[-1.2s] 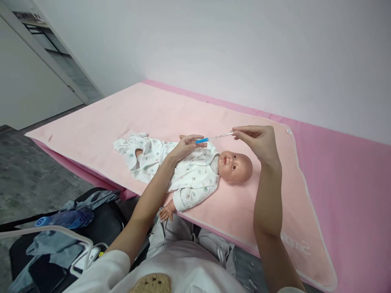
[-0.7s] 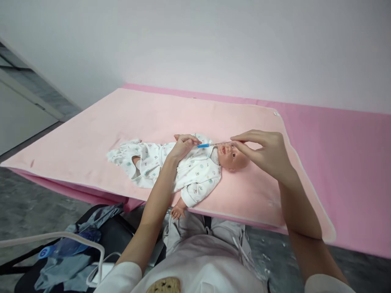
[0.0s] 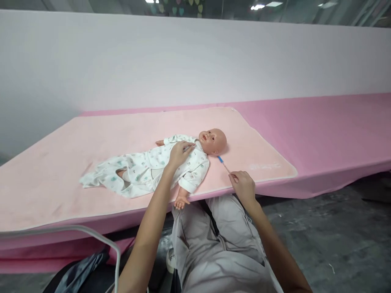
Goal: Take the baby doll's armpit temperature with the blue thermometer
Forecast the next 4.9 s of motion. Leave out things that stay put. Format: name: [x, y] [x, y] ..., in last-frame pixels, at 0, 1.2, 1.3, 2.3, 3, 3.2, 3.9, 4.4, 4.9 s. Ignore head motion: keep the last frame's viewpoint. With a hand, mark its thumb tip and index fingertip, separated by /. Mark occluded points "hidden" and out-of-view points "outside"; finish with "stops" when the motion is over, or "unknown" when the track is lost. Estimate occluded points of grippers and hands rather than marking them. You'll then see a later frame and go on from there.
left hand: [194, 145]/[196, 144] [187, 142]/[189, 140] [188, 142]/[189, 141] [189, 147]/[194, 145] [189, 144]/[193, 145] [188, 144]/[192, 142] [189, 145]/[192, 148] [174, 152]/[175, 150] [179, 160]/[179, 153]
right hand: [232, 173]/[230, 175] [194, 151]/[192, 150] [194, 151]/[192, 151] [194, 148]/[192, 148] [194, 147]/[194, 147] [195, 147]/[192, 146] [195, 149]/[194, 149] [193, 152]/[188, 151] [183, 156]/[179, 154]

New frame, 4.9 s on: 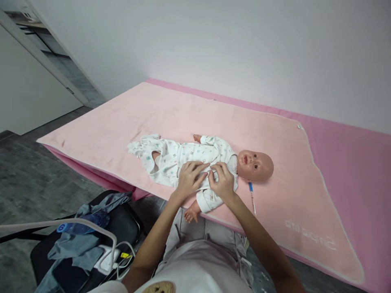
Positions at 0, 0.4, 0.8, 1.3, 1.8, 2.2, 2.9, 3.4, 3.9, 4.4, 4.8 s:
left hand: [206, 173]/[209, 165] [209, 171]/[213, 163] [208, 170]/[211, 164] [208, 169]/[209, 164] [210, 170]/[209, 165] [207, 168]/[209, 166] [209, 171]/[210, 170] [207, 172]/[209, 170] [208, 167]/[208, 171] [206, 167]/[208, 169] [196, 175]/[196, 170]
right hand: [212, 172]/[209, 167] [216, 170]/[212, 167] [215, 169]/[211, 167] [215, 169]/[210, 166] [216, 169]/[211, 166] [214, 169]/[211, 167] [214, 170]/[212, 168] [212, 172]/[212, 166] [210, 175]/[210, 166] [211, 173]/[209, 166] [206, 174]/[200, 168]

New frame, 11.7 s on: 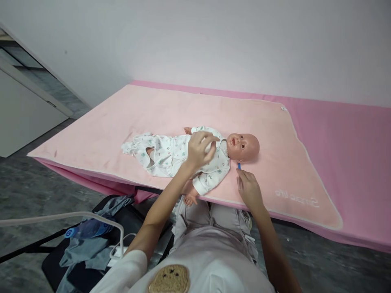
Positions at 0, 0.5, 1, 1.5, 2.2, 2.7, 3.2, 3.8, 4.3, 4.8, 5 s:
right hand: [240, 178]/[235, 170] [232, 158]/[221, 153] [217, 151]/[213, 144] [218, 152]/[213, 148] [219, 154]/[213, 150] [214, 153]/[209, 152] stops

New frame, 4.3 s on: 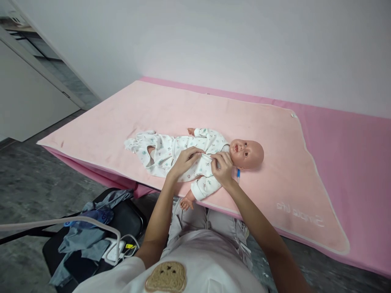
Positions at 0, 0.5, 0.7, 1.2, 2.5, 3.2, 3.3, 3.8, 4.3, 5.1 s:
thermometer with blue end: [238, 181] [238, 181] [238, 181] [238, 181] [238, 181] [240, 185] [241, 185] [242, 189] hidden hidden
left hand: [201, 154]/[206, 154] [202, 156]/[206, 151] [202, 156]/[206, 151] [201, 156]/[205, 155] [185, 161]/[189, 156] [182, 164]/[185, 163] [181, 164]/[184, 160] [215, 141]/[210, 146] [210, 141]/[205, 146] [218, 148]/[221, 146]
right hand: [215, 159]/[210, 159] [216, 159]/[210, 158] [215, 160]/[210, 159] [215, 161]/[210, 160] [217, 161]/[212, 162] [220, 168]/[216, 162] [227, 176]/[227, 170] [249, 200]/[248, 204] [218, 146]/[216, 145] [219, 173]/[214, 164]

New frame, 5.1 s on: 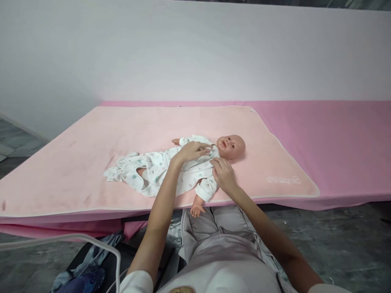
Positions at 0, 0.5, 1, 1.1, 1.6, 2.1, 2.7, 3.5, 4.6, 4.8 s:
left hand: [209, 147]/[211, 146] [200, 142]/[195, 139] [200, 142]/[194, 142] [200, 143]/[194, 142] [198, 144]/[195, 140] [201, 140]/[195, 145] stops
right hand: [216, 169]/[209, 163] [208, 156]/[203, 153] [207, 156]/[202, 153] [207, 156]/[203, 153] [207, 155]/[204, 153] [205, 155]/[204, 148] [226, 134]/[223, 132] [241, 134]/[228, 140] [238, 135]/[233, 134] [238, 136]/[233, 135]

